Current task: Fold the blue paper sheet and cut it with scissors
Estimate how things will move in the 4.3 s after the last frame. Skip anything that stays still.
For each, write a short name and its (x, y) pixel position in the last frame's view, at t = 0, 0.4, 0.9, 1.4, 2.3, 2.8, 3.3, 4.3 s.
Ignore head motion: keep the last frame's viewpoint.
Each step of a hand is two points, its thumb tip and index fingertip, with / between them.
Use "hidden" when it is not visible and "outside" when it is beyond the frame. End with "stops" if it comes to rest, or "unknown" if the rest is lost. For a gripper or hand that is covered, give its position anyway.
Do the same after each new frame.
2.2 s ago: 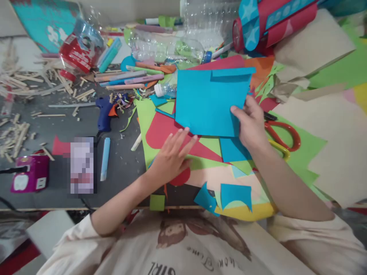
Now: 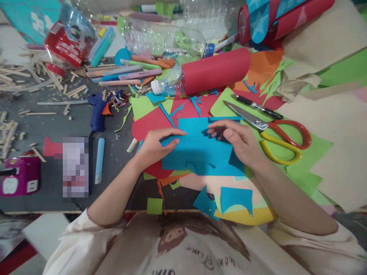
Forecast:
smaller blue paper sheet: (192, 153) (191, 152) (193, 155) (192, 156) (193, 160) stops
left hand: (178, 140)/(185, 133) (179, 138)/(186, 130) (185, 151)/(191, 143) (193, 181)/(195, 162) (193, 180)/(195, 159) (193, 180)/(194, 159) (194, 181)/(192, 159) (196, 175)/(192, 153)
right hand: (221, 130)/(207, 131) (203, 148)/(196, 130) (201, 153)/(192, 136) (203, 158)/(190, 147) (203, 163)/(190, 155) (202, 164)/(192, 155) (202, 164)/(192, 155) (205, 176)/(204, 161)

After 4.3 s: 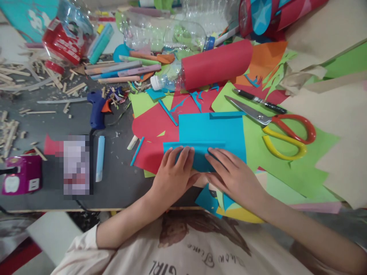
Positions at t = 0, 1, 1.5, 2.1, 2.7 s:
left hand: (198, 172)/(193, 150) (195, 167)/(195, 151) (179, 166)/(182, 149) (182, 165)/(181, 150) (197, 164)/(196, 146)
right hand: (206, 173)/(205, 157) (204, 153)/(195, 142) (219, 150)/(212, 141) (220, 151)/(216, 141) (205, 153)/(193, 142)

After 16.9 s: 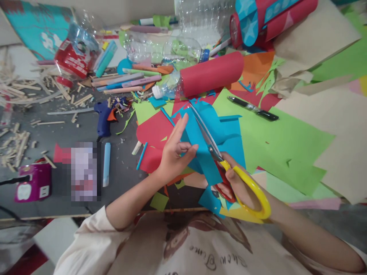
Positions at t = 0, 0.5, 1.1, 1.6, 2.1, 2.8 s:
smaller blue paper sheet: (201, 141) (201, 141) (184, 134) (183, 132) (183, 134) (187, 134)
scissors with red and yellow handles: (221, 160) (221, 160) (244, 146) (254, 143) (270, 129) (271, 129)
black pen: (253, 108) (253, 108) (253, 108) (253, 108) (253, 108) (264, 97)
left hand: (199, 147)/(187, 112) (196, 147)/(186, 112) (178, 129)/(165, 105) (179, 129)/(172, 110) (185, 134)/(187, 116) (188, 134)/(182, 111)
right hand: (225, 169)/(210, 163) (223, 168)/(210, 163) (238, 154)/(235, 155) (252, 153)/(253, 144) (276, 137)/(266, 126) (266, 100)/(262, 95)

